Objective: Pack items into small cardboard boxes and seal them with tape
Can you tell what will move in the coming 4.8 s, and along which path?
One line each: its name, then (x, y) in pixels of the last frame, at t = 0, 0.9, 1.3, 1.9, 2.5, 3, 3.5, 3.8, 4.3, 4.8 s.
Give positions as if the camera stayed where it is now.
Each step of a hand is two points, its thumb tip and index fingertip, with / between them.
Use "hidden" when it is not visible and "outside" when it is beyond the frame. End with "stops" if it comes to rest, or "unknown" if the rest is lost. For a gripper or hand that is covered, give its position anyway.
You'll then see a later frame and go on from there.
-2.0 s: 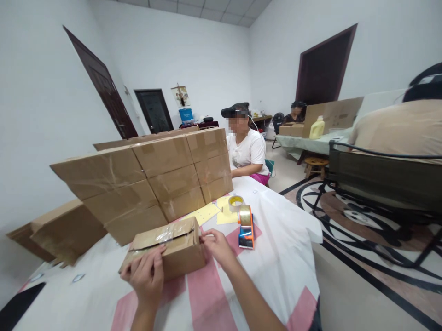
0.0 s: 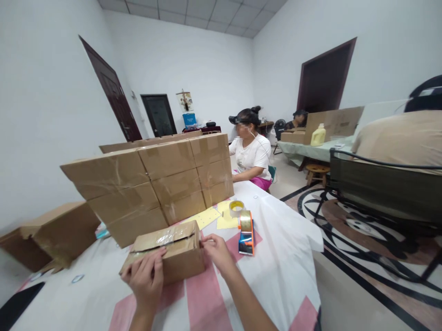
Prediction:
small taped cardboard box: (166, 253) (153, 257) (151, 258) (155, 255) (153, 255) (154, 255) (154, 255) (154, 255) (156, 250) (245, 184)
left hand: (158, 258)/(164, 250) (192, 262)/(180, 253) (187, 258)/(175, 251) (176, 275)/(154, 271) (172, 280)/(138, 273) (170, 282)/(141, 271) stops
right hand: (203, 246)/(202, 243) (196, 249)/(195, 251) (193, 252)/(193, 251) (179, 278)/(178, 246) (174, 280)/(176, 258) (174, 277)/(176, 251) (175, 277)/(177, 250) (174, 277)/(177, 250) (177, 269)/(177, 246) (256, 207)/(258, 195)

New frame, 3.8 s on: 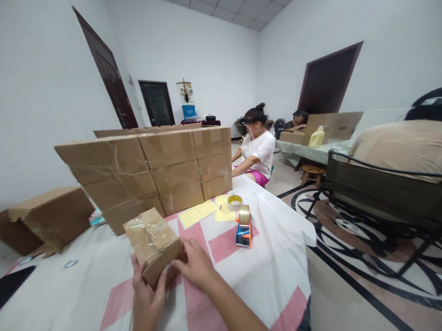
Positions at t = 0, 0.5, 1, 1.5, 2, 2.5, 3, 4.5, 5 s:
small taped cardboard box: (153, 243) (156, 238) (248, 178) (252, 180) (247, 175) (238, 170) hidden hidden hidden
small cardboard box with notched flaps: (51, 219) (51, 219) (51, 219) (51, 219) (51, 219) (51, 219) (51, 213) outside (111, 300)
pink and teal wet wipes pack: (97, 218) (97, 218) (97, 218) (97, 218) (97, 218) (97, 218) (97, 218) (170, 246) (191, 256)
right hand: (173, 265)/(176, 239) (176, 257)/(176, 236) (257, 201)/(260, 189) (257, 195)/(261, 186) (264, 197)/(265, 192) (262, 192)/(263, 201) (177, 199)/(181, 205) (185, 256)/(172, 230) (188, 256)/(192, 237)

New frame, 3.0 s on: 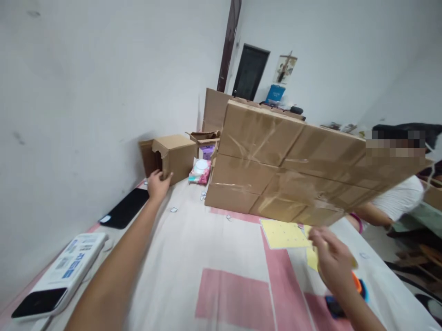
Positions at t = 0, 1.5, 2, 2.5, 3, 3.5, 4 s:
small cardboard box with notched flaps: (173, 158) (145, 220) (228, 321) (250, 299) (270, 325) outside outside
pink and teal wet wipes pack: (200, 171) (284, 290) (308, 328) outside outside hidden outside
left hand: (172, 174)/(163, 171) (96, 265)/(117, 222) (221, 284)/(222, 263) (242, 269)/(230, 250) (277, 271)/(276, 262) outside (237, 330)/(244, 316)
right hand: (313, 235)/(311, 244) (308, 329)/(292, 271) (306, 325)/(307, 293) outside/(316, 298) outside unknown

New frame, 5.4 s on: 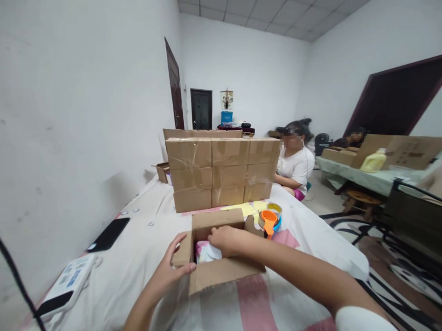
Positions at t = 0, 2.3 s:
pink and teal wet wipes pack: (209, 252) (228, 244)
right hand: (222, 253)/(213, 243) (262, 220)/(260, 224)

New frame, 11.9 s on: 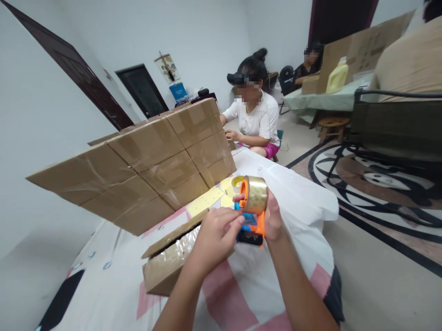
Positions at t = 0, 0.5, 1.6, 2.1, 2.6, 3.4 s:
orange and blue tape dispenser: (251, 210) (244, 204) (248, 210) (247, 208) stops
left hand: (244, 219)/(247, 221) (238, 223)/(240, 232) (247, 239)/(246, 255) (246, 241)/(244, 254) (242, 257)/(236, 273) (237, 263)/(230, 281)
right hand: (266, 193)/(249, 185) (252, 201)/(240, 199) (245, 203)/(246, 193) (257, 195)/(251, 183) unknown

